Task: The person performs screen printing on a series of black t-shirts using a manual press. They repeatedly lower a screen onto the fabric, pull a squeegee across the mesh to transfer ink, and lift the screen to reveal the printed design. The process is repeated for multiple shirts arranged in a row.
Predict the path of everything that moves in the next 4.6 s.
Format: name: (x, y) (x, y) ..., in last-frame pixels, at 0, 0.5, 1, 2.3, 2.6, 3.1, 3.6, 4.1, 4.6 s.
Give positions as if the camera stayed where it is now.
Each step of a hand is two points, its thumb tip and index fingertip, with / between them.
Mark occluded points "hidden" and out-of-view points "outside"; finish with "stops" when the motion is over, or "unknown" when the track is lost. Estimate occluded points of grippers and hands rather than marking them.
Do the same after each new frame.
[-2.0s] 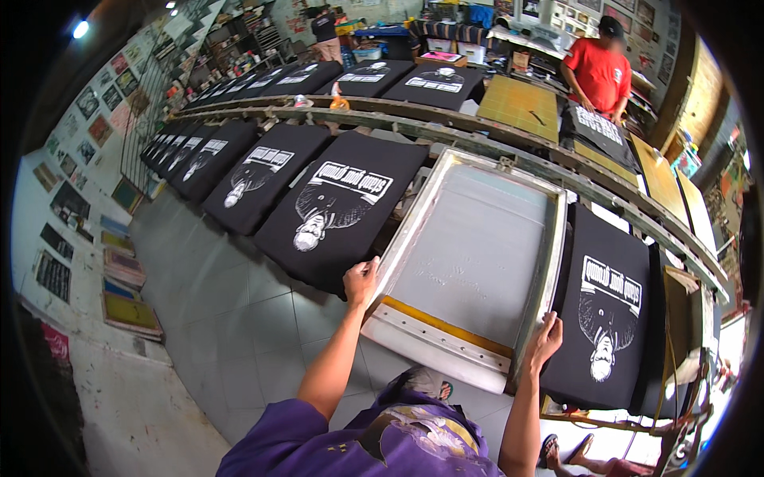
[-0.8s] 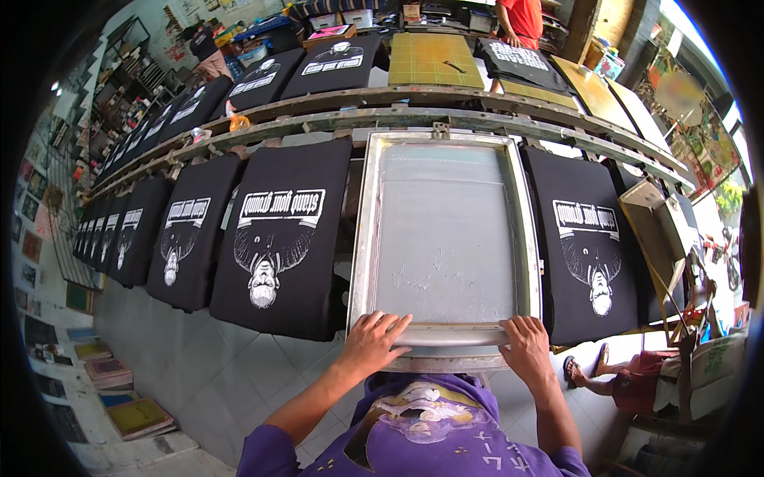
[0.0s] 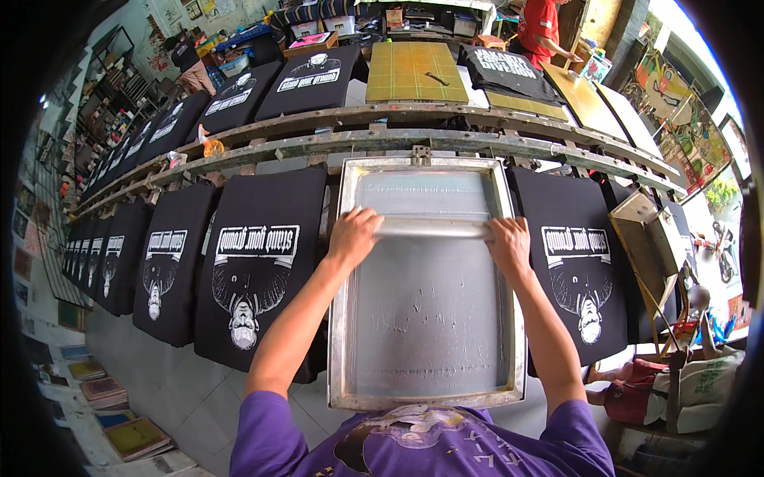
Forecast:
metal squeegee with yellow blade: (432, 228) (431, 225) (428, 399) (426, 402) (426, 401) (428, 403) (424, 317) (423, 182) (430, 378)
left hand: (374, 237)/(380, 220) (380, 237)/(374, 223) (369, 408)/(381, 397) (367, 414)/(380, 398) (367, 411)/(378, 398) (381, 416)/(379, 404) (360, 328)/(379, 316) (380, 201)/(371, 173) (363, 385)/(378, 372)
right hand: (489, 240)/(489, 226) (488, 233)/(488, 222) (499, 401)/(493, 390) (491, 406)/(488, 396) (491, 407)/(489, 396) (493, 410)/(490, 399) (489, 327)/(487, 313) (490, 197)/(486, 174) (501, 377)/(493, 367)

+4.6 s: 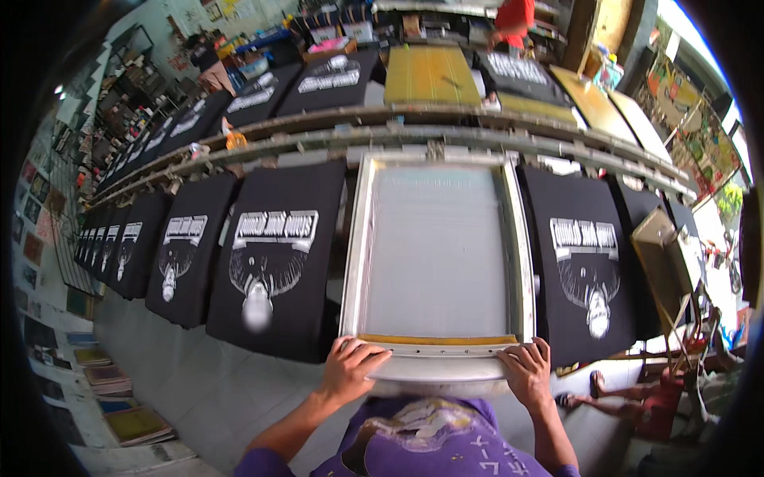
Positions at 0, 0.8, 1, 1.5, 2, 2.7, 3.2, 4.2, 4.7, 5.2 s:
aluminum-framed printing screen: (438, 256) (438, 256) (439, 266) (438, 268) (436, 260) (361, 268) (302, 335) (301, 472) outside outside
metal squeegee with yellow blade: (439, 360) (433, 376) (434, 376) (437, 377) (435, 386) (393, 420) (364, 453) outside outside outside
left hand: (372, 365)/(388, 351) (372, 383)/(357, 359) (339, 358)/(334, 359) (335, 325)/(336, 349) (329, 320)/(332, 344) (252, 378)/(271, 393) (221, 444)/(241, 433) outside outside outside
right hand: (509, 364)/(501, 353) (496, 402)/(506, 367) (523, 355)/(539, 339) (541, 309)/(531, 320) (536, 300)/(532, 315) (507, 294)/(492, 314) (410, 331)/(416, 315) (385, 457)/(390, 419) outside/(362, 455) outside/(373, 474)

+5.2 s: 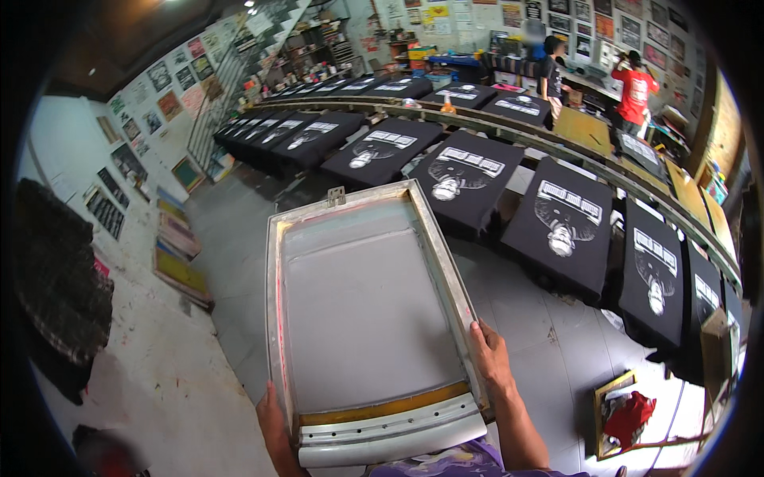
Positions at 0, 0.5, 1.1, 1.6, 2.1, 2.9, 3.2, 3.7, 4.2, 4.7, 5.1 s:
aluminum-framed printing screen: (368, 316) (402, 316) (458, 283) (485, 264) (467, 241) (363, 198) (337, 203) (299, 215) (319, 210) (377, 197) (464, 196)
metal squeegee with yellow blade: (390, 427) (393, 428) (448, 401) (484, 376) (496, 343) (375, 279) (359, 275) (344, 273) (357, 272) (389, 267) (446, 275)
left hand: (266, 383)/(280, 389) (282, 360)/(295, 370) (329, 326)/(336, 338) (354, 314)/(351, 328) (395, 329)/(368, 319) (271, 254)/(276, 270) (256, 261)/(264, 279) (238, 291)/(251, 306) (256, 287)/(264, 294) (308, 242)/(310, 249) (390, 210)/(386, 215)

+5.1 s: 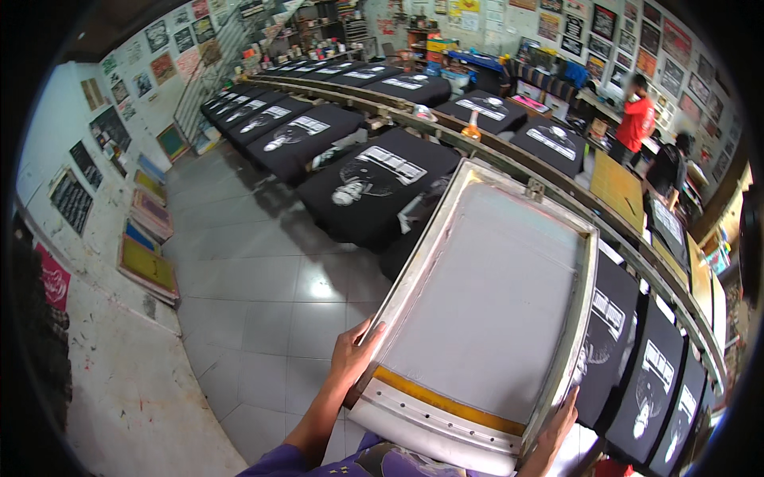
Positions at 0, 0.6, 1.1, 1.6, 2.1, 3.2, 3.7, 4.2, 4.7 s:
aluminum-framed printing screen: (487, 312) (588, 402) (609, 434) (626, 429) (644, 401) (637, 379) (622, 423) (603, 408) (625, 400)
metal squeegee with yellow blade: (439, 421) outside outside outside (603, 468) (620, 462) outside outside (601, 475)
left hand: (382, 326)/(376, 318) (537, 413)/(527, 409) (582, 440)/(569, 423) (609, 425)/(601, 415) (628, 394)/(618, 389) (585, 419)/(566, 415) outside outside (585, 415)/(573, 416)
right hand: (580, 387)/(559, 398) outside outside outside outside (671, 411)/(661, 414) (649, 416)/(633, 414) (646, 418)/(633, 414) (659, 438)/(645, 444)

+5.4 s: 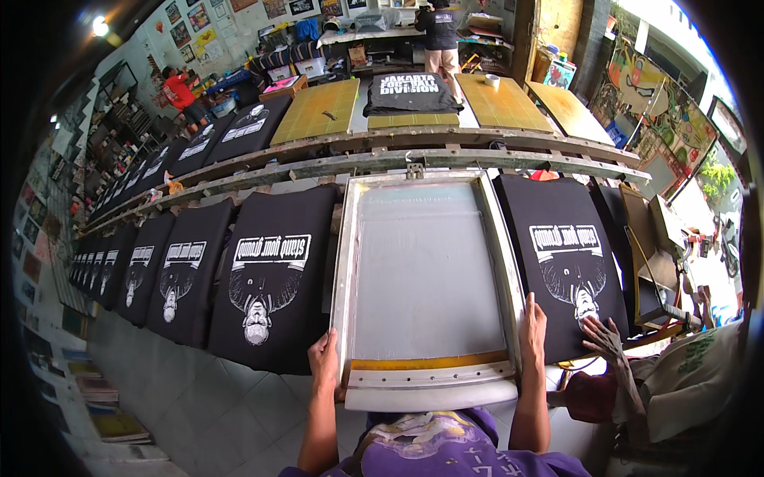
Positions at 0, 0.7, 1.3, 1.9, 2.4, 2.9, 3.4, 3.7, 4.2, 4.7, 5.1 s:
metal squeegee with yellow blade: (431, 382) (430, 382) (428, 379) (436, 371) (441, 372) (437, 371) (437, 342) (429, 232) (431, 227) (434, 378) (436, 380)
left hand: (332, 327)/(337, 331) (344, 330)/(337, 331) (328, 336)/(334, 328) (384, 379)/(388, 360) (380, 374)/(388, 365) (376, 381)/(384, 366) (373, 352)/(383, 331) (385, 245)/(383, 228) (386, 234)/(383, 222) (371, 390)/(387, 372) (372, 390)/(387, 376)
right hand: (533, 293)/(526, 316) (520, 302)/(522, 305) (481, 403)/(481, 382) (496, 372)/(493, 354) (504, 367)/(499, 357) (500, 368)/(495, 360) (503, 339)/(497, 327) (484, 239)/(480, 228) (485, 229)/(481, 222) (504, 382)/(498, 368) (504, 385)/(498, 373)

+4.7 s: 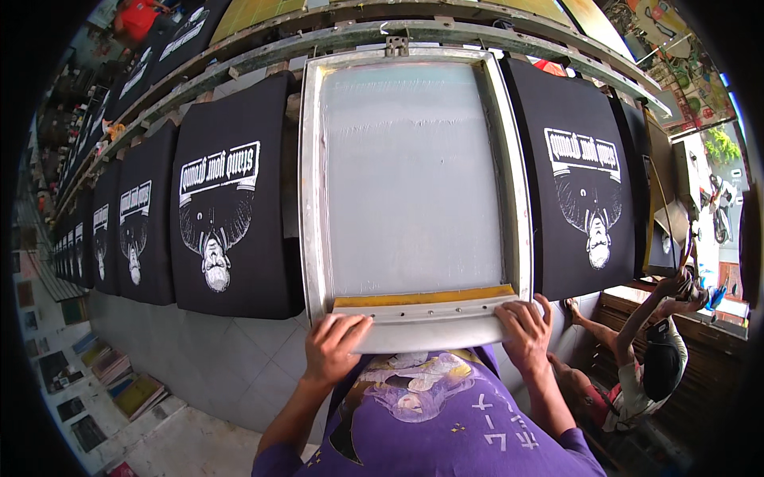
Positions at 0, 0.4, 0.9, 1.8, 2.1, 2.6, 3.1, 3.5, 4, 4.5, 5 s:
aluminum-framed printing screen: (413, 185) (413, 185) (413, 185) (413, 185) (413, 185) (413, 185) (413, 185) (413, 185) (415, 186) (403, 185) (230, 301)
metal squeegee with yellow blade: (426, 320) (428, 321) (425, 334) (418, 255) (412, 123) (421, 235) (423, 323) (421, 324) (422, 321) (416, 335) (343, 427)
left hand: (352, 337)/(369, 317) (354, 336)/(370, 321) (360, 346)/(369, 331) (342, 274)/(361, 258) (339, 139)/(352, 122) (331, 248)/(341, 221) (353, 345)/(369, 326) (363, 346)/(344, 316) (298, 290)/(306, 307) (278, 269)/(291, 293) unknown
right hand: (506, 322)/(500, 307) (505, 325)/(499, 312) (499, 337)/(495, 322) (491, 267)/(488, 251) (479, 129)/(480, 117) (513, 236)/(505, 219) (498, 333)/(493, 317) (491, 348)/(497, 317) (530, 258)/(531, 253) (540, 231)/(528, 226) (335, 312)/(356, 265)

